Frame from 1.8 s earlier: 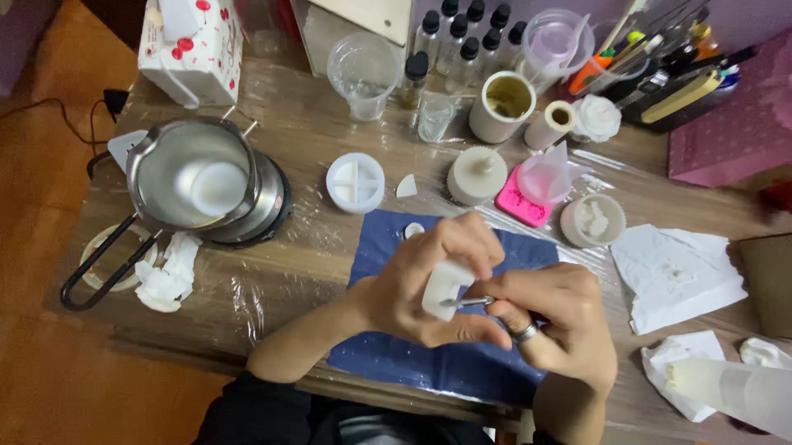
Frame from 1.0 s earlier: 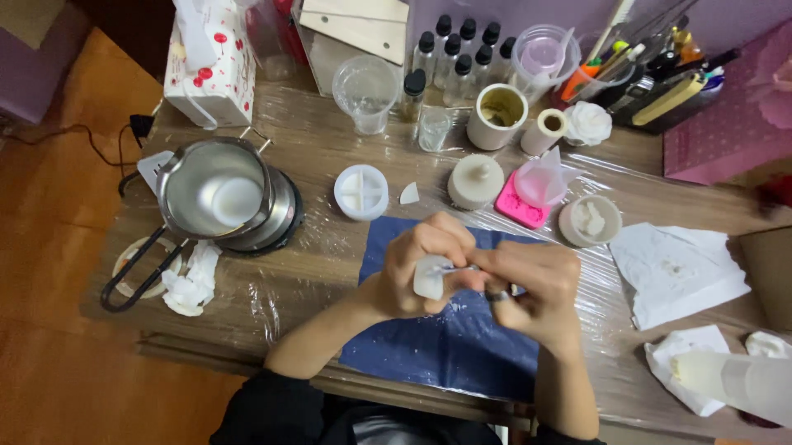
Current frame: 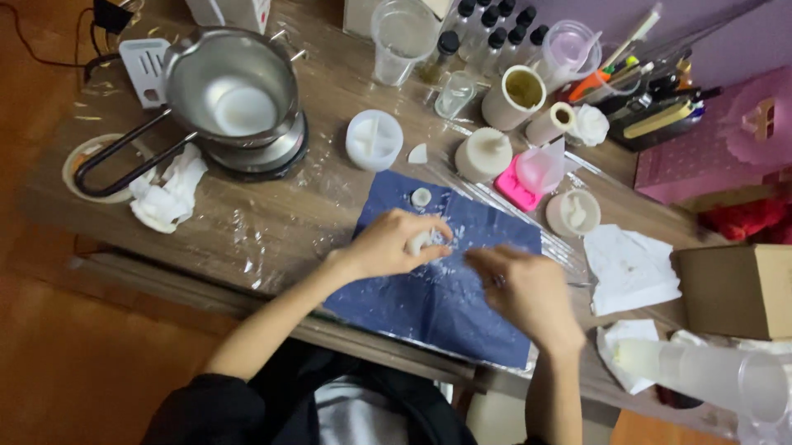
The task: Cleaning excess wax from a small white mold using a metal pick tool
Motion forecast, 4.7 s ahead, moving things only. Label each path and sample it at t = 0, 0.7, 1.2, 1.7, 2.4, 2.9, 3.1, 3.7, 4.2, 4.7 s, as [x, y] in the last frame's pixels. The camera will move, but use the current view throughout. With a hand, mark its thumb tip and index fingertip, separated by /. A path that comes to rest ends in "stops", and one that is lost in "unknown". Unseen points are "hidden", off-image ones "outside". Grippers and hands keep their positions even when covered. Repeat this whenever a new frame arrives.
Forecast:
small white mold: [421, 242] [387, 240] [377, 228] [401, 224] [514, 116] [521, 128] [516, 131] [519, 158] [523, 164] [507, 164]
metal pick tool: hidden hidden hidden [476, 220] [574, 179] [577, 174] [559, 179] [547, 185] [542, 195] [531, 190]
left hand: [447, 251]/[448, 239] [412, 233]/[413, 222] [394, 220]/[385, 222] [421, 225]/[411, 213] [514, 134]/[544, 103] [531, 131]/[566, 94] [519, 171]/[562, 112] [551, 183]/[530, 143] [543, 189]/[532, 154] [537, 173]/[554, 152]
right hand: [476, 268]/[467, 263] [481, 173]/[475, 161] [491, 168]/[480, 155] [476, 228]/[470, 215] [592, 175]/[570, 180] [579, 169]/[585, 172] [567, 177]/[569, 177] [560, 179]/[551, 178] [551, 198]/[537, 191] [574, 188]/[539, 169]

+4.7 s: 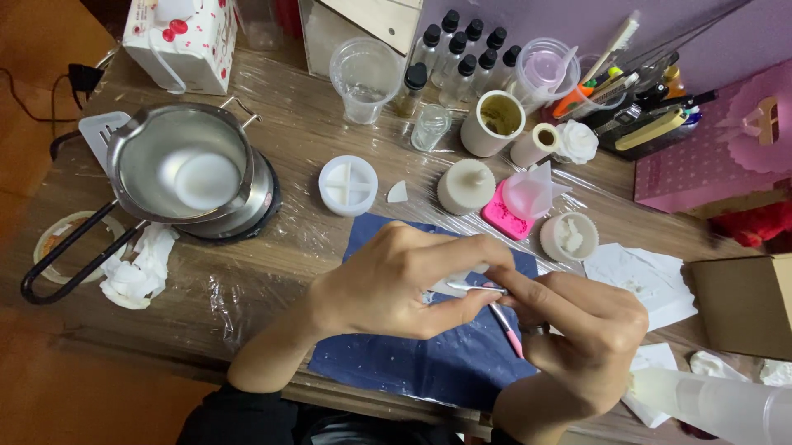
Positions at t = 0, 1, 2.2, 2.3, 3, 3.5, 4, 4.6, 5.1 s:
small white mold: [453, 283] [446, 296] [439, 250] [433, 251] [428, 268] [440, 299] [443, 309] [436, 284] [440, 298]
metal pick tool: [489, 289] [495, 296] [506, 258] [512, 262] [543, 271] [499, 309] [492, 308] [495, 279] [480, 295]
left hand: [488, 291]/[503, 272] [496, 301]/[510, 278] [503, 254]/[464, 267] [502, 266]/[453, 276] [488, 271]/[477, 273] [504, 356]/[483, 294] [513, 319]/[475, 295] [514, 303]/[492, 268] [500, 312]/[498, 284]
right hand: [536, 283]/[495, 270] [561, 292]/[502, 269] [505, 293]/[515, 229] [537, 302]/[526, 239] [545, 271]/[552, 247] [520, 316]/[494, 300] [508, 317]/[483, 304] [505, 289]/[503, 256] [499, 304]/[476, 289]

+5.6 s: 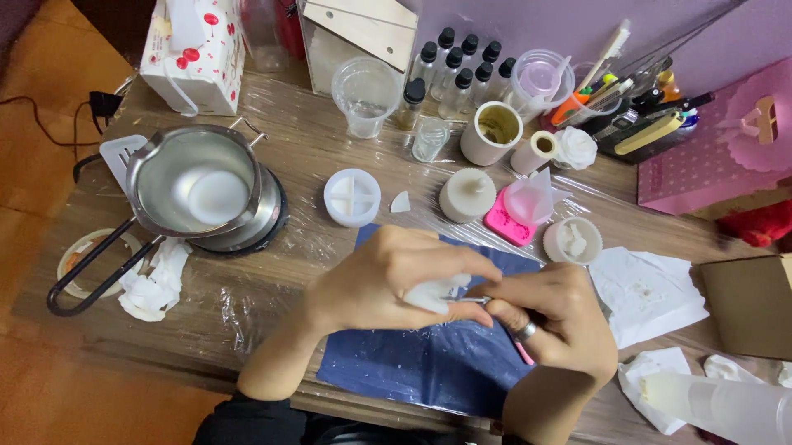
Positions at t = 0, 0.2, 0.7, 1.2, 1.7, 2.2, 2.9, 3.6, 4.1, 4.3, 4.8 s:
small white mold: [433, 294] [434, 293] [428, 273] [425, 261] [425, 253] [421, 252] [439, 301] [456, 321] [451, 304] [447, 305] [445, 286]
metal pick tool: [476, 299] [478, 297] [472, 274] [463, 262] [464, 251] [498, 262] [501, 309] [499, 315] [493, 306] [492, 302] [484, 280]
left hand: [483, 321]/[494, 281] [486, 304]/[492, 282] [487, 284]/[494, 244] [489, 273]/[492, 246] [488, 246]/[486, 250] [491, 270]/[473, 262] [499, 345]/[468, 292] [519, 340]/[501, 303] [493, 316]/[489, 293] [498, 316]/[500, 287] [493, 291]/[500, 275]
right hand: [494, 308]/[482, 314] [492, 303]/[473, 304] [513, 277]/[474, 262] [489, 281]/[488, 242] [513, 244]/[487, 247] [535, 252]/[512, 256] [515, 314]/[500, 300] [538, 340]/[506, 316] [503, 312]/[498, 318] [505, 306]/[503, 315] [504, 285]/[489, 268]

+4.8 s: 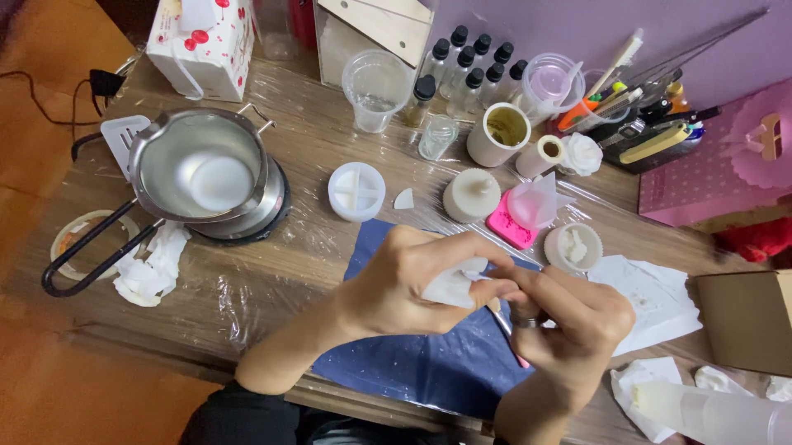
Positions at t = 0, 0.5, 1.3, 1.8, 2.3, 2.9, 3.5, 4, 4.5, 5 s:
small white mold: [453, 283] [439, 272] [444, 304] [447, 315] [463, 293] [471, 281] [458, 262] [449, 250] [432, 233] [438, 255]
metal pick tool: [491, 279] [512, 278] [490, 314] [490, 316] [499, 289] [497, 290] [487, 264] [478, 245] [512, 268] [520, 290]
left hand: [501, 290]/[510, 274] [510, 300]/[489, 276] [501, 349]/[493, 300] [497, 324]/[510, 291] [504, 299]/[517, 273] [509, 300]/[502, 270] [506, 275]/[494, 247] [491, 248]/[473, 238] [489, 306]/[477, 230] [492, 278]/[477, 249]
right hand: [512, 284]/[496, 267] [534, 268]/[518, 253] [516, 325]/[495, 299] [507, 325]/[492, 307] [512, 300]/[511, 309] [514, 293]/[501, 302] [504, 283]/[499, 262] [530, 265]/[501, 242] [516, 283]/[520, 247] [537, 298]/[534, 271]

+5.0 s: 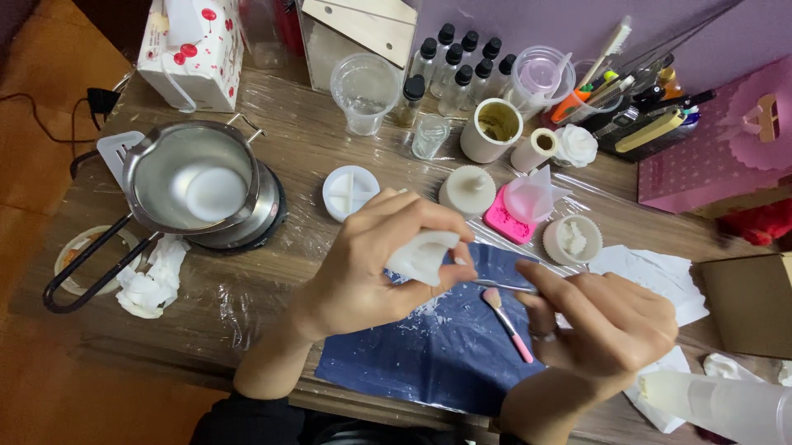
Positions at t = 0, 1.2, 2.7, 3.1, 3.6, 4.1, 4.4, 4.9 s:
small white mold: [422, 256] [445, 284] [440, 275] [454, 284] [445, 283] [420, 255] [423, 259] [431, 273]
metal pick tool: [509, 287] [485, 285] [517, 296] [494, 293] [493, 272] [441, 254] [440, 260] [457, 279]
left hand: [477, 276]/[460, 248] [499, 295]/[486, 264] [494, 288]/[476, 268] [498, 330]/[491, 270] [519, 302]/[503, 268] [457, 247]/[451, 261] [457, 248]/[453, 264] [485, 276]/[472, 269]
right hand: [525, 295]/[524, 267] [506, 288]/[488, 273] [532, 301]/[531, 269] [508, 301]/[497, 279] [525, 275]/[504, 270] [477, 276]/[469, 289] [491, 285]/[466, 288] [477, 281]/[458, 295]

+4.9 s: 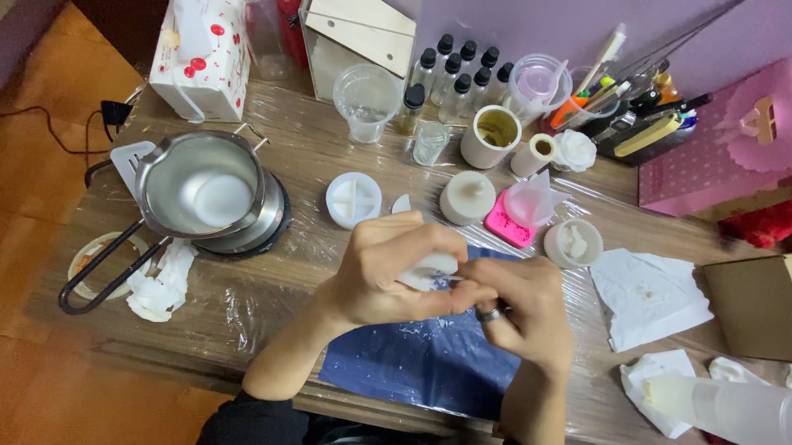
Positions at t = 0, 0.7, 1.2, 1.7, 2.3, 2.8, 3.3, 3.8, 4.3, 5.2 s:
small white mold: [427, 271] [413, 273] [415, 272] [425, 302] [426, 271] [440, 271] [460, 285] [449, 265] [443, 258] [438, 248]
metal pick tool: [454, 278] [440, 272] [432, 269] [443, 305] [485, 282] [476, 290] [462, 297] [461, 269] [457, 267] [470, 243]
left hand: [479, 273]/[465, 266] [458, 259]/[447, 256] [462, 276]/[449, 267] [462, 363]/[457, 296] [473, 291]/[467, 263] [488, 305]/[474, 260] [490, 303]/[479, 272] [477, 277]/[486, 247] [473, 276]/[478, 243] [474, 247]/[474, 243]
right hand: [472, 280]/[456, 294] [467, 288]/[447, 290] [468, 285]/[463, 305] [456, 311]/[457, 321] [494, 290]/[486, 290] [506, 291]/[479, 285] [486, 315]/[464, 310] [497, 282]/[477, 266] [517, 293]/[474, 261] [485, 242]/[478, 249]

